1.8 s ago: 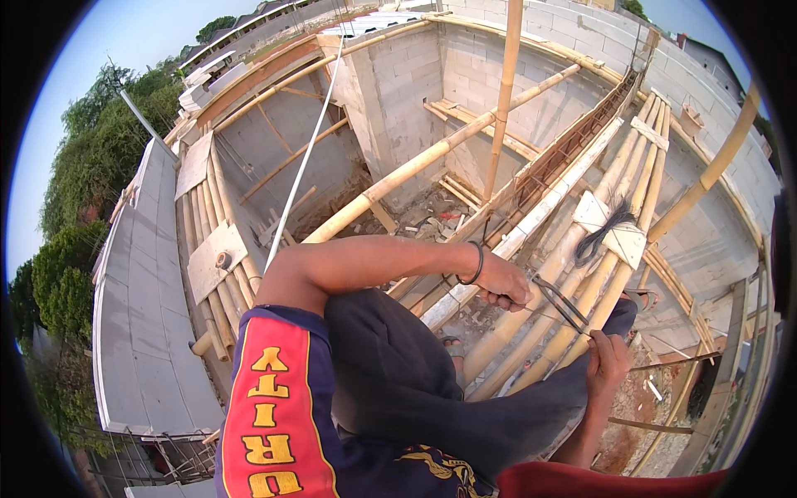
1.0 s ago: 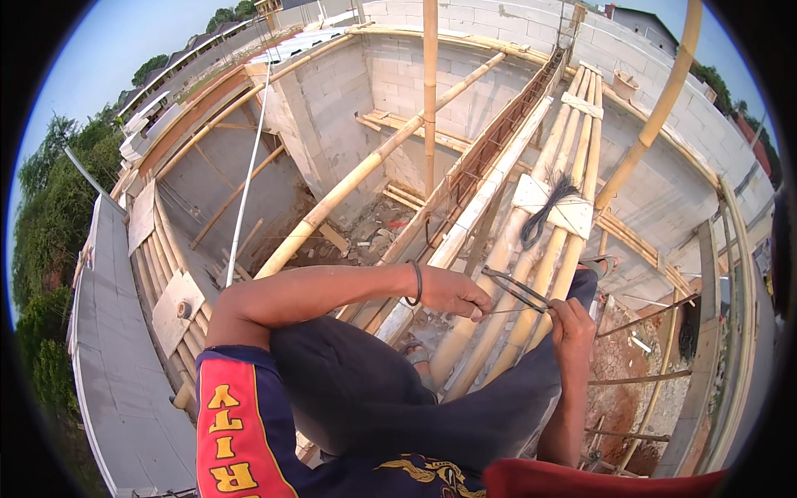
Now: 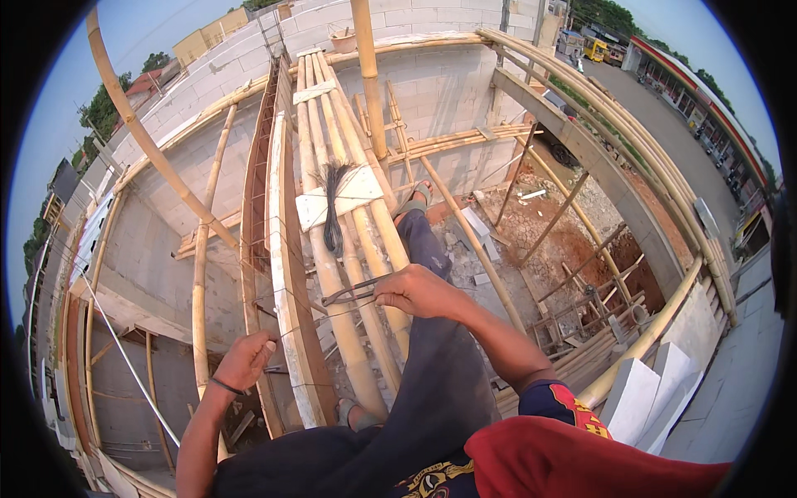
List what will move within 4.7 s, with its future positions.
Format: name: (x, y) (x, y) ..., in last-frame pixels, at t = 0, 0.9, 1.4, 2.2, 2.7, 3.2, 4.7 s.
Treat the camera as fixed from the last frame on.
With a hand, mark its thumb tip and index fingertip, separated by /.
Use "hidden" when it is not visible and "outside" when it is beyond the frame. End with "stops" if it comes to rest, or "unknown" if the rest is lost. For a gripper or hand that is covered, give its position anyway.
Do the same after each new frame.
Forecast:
thin twisted tie wire: (326, 319) (307, 311) (313, 309) (310, 307) (310, 311) (315, 332) (309, 303)
left hand: (274, 348)/(274, 345) (254, 345)/(257, 335) (267, 352)/(266, 356) (241, 339)/(244, 342) (238, 358)/(241, 352) (226, 326)/(228, 316) (198, 330)/(196, 327)
right hand: (379, 301)/(383, 297) (364, 314)/(372, 304) (371, 300)/(377, 297) (368, 303)/(375, 298) (361, 312)/(367, 310) (369, 346)/(369, 342) (414, 310)/(416, 308)

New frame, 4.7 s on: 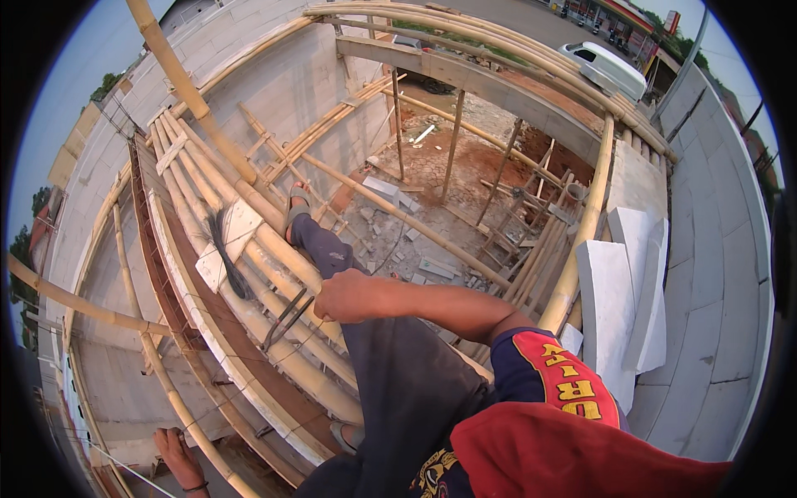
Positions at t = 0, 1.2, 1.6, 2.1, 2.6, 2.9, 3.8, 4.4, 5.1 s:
thin twisted tie wire: (239, 364) (229, 340) (244, 353) (251, 377) (245, 331) (244, 325) (258, 397) (255, 383) (257, 401)
left hand: (179, 437)/(176, 436) (189, 433)/(186, 431) (183, 438)/(181, 434) (221, 423)/(220, 423) (226, 435)/(228, 437) (232, 436)/(239, 442) (184, 454)/(178, 455) (229, 470)/(216, 474) (221, 486)/(221, 490)
right hand: (329, 319)/(331, 314) (309, 258)/(312, 254) (327, 293)/(330, 287) (299, 340)/(292, 330) (312, 265)/(312, 259) (321, 246)/(321, 240) (351, 330)/(359, 334) (315, 289)/(321, 291) (320, 316)/(321, 311)

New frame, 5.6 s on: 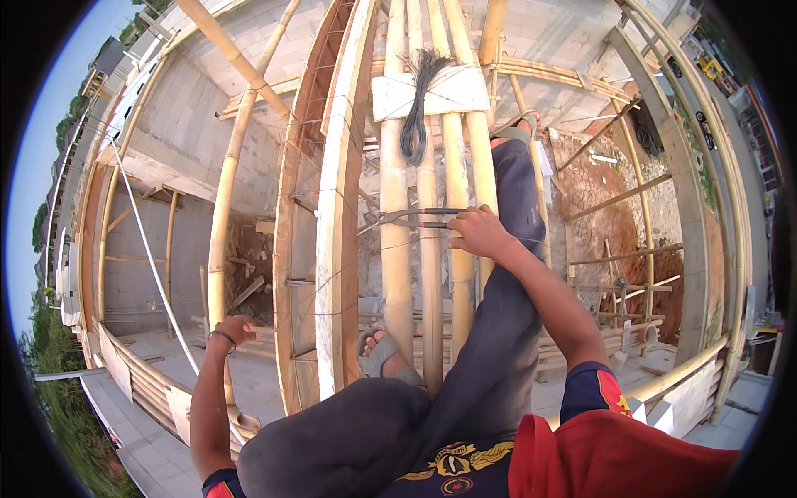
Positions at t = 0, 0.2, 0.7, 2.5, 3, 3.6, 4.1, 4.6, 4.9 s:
thin twisted tie wire: (349, 270) (352, 254) hidden hidden hidden hidden hidden hidden hidden
thin dark tie wire strands: hidden hidden hidden (409, 159) (411, 205) (421, 201) (304, 233) (270, 176) (241, 167)
left hand: (256, 339)/(250, 328) (261, 268)/(256, 261) (403, 164)/(403, 154) (406, 159)/(404, 159) (373, 285)/(370, 283) (308, 428)/(341, 306) (212, 49)/(234, 30) (229, 40)/(267, 58) outside/(268, 10)
right hand: (451, 242)/(453, 230) (435, 181)/(436, 177) (423, 153)/(419, 155) (421, 152)/(420, 156) (416, 149)/(416, 154) (436, 292)/(489, 228) (349, 317)/(337, 303) (360, 310)/(350, 305) (323, 323)/(319, 316)

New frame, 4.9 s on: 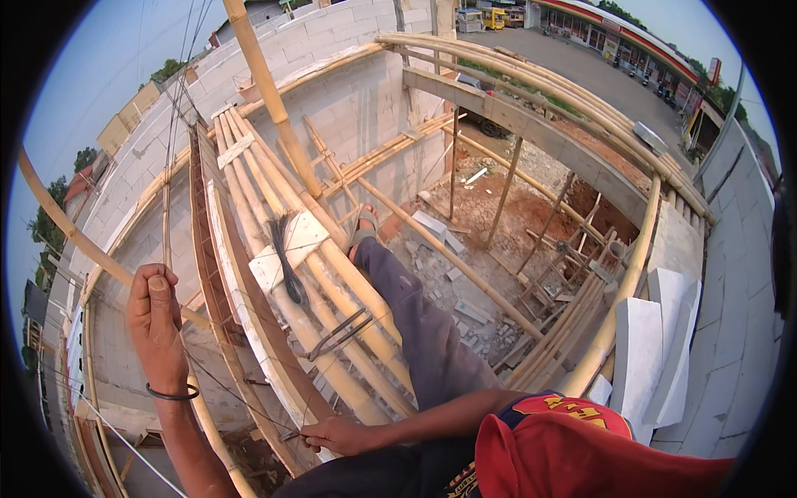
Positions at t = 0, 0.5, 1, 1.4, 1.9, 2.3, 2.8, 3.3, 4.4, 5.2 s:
thin dark tie wire strands: (193, 355) (211, 343) (305, 374) (322, 377) (322, 375) (331, 369) (336, 355) (337, 361) (333, 367) (328, 366)
left hand: (152, 273)/(166, 278) (189, 363)/(180, 367) (270, 393)/(269, 389) (318, 390)/(318, 385) (317, 381)/(316, 376) (323, 378)/(323, 371) (323, 371)/(325, 364) (326, 377)/(329, 368) (322, 372)/(323, 372) (320, 370)/(320, 368)
right hand: (309, 442)/(304, 440) (309, 367)/(307, 329) (351, 368)/(345, 363) (344, 376)/(338, 372) (342, 379)/(336, 373) (351, 370)/(348, 364) (348, 354)/(344, 345) (348, 355)/(346, 353) (344, 360)/(343, 357) (333, 366)/(333, 358)

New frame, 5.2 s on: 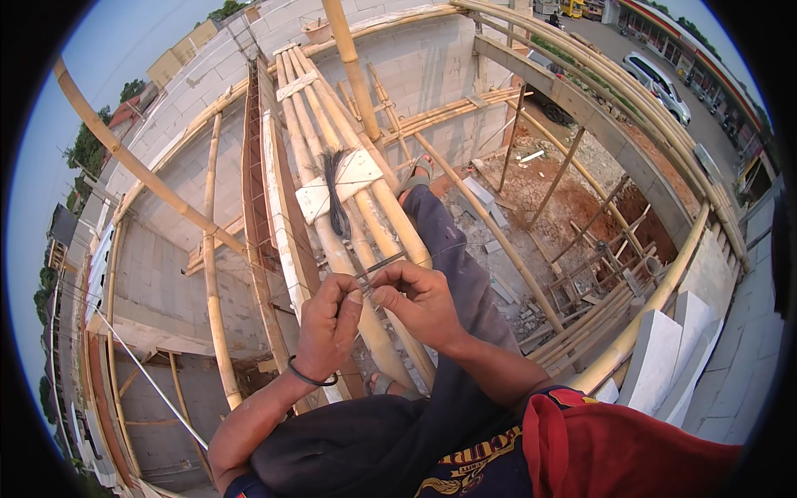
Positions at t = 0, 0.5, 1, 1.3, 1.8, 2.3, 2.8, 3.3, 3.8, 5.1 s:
left hand: (357, 293)/(357, 291) (355, 294)/(357, 292) (359, 298)/(359, 295) (361, 300)/(358, 296) (364, 306)/(362, 296) (357, 304)/(358, 301) (362, 308)/(364, 300) (360, 310)/(361, 304) (359, 311)/(360, 305) (335, 307)/(332, 303)
right hand: (372, 291)/(373, 284) (379, 281)/(383, 279) (374, 278)/(378, 275) (375, 294)/(384, 287) (382, 295)/(378, 285) (385, 301)/(379, 290) (374, 309)/(379, 303) (375, 303)/(379, 297) (385, 307)/(385, 301) (414, 280)/(418, 275)

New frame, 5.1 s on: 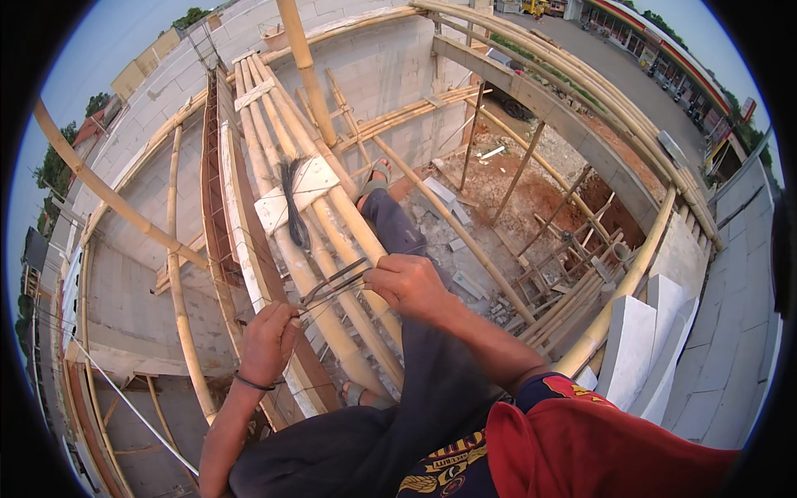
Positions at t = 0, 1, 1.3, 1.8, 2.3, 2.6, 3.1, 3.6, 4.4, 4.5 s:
thin dark tie wire strands: (330, 296) (325, 304) (329, 329) (335, 328) (333, 316) (328, 296) (328, 303) (316, 325) (314, 291) (314, 304)
left hand: (296, 320)/(293, 317) (282, 329)/(286, 318) (285, 328)/(287, 318) (288, 333)/(289, 321) (291, 333)/(284, 330) (267, 325)/(254, 331) (280, 329)/(274, 326) (245, 313)/(242, 312) (232, 312)/(221, 312) (223, 314)/(214, 315)
right hand: (372, 288)/(376, 283) (356, 292)/(357, 294) (365, 344)/(369, 344) (370, 334)/(379, 327) (372, 306)/(379, 302) (388, 271)/(394, 268) (376, 278)/(378, 270) (382, 339)/(386, 333) (411, 271)/(418, 266) (418, 299)/(423, 291)

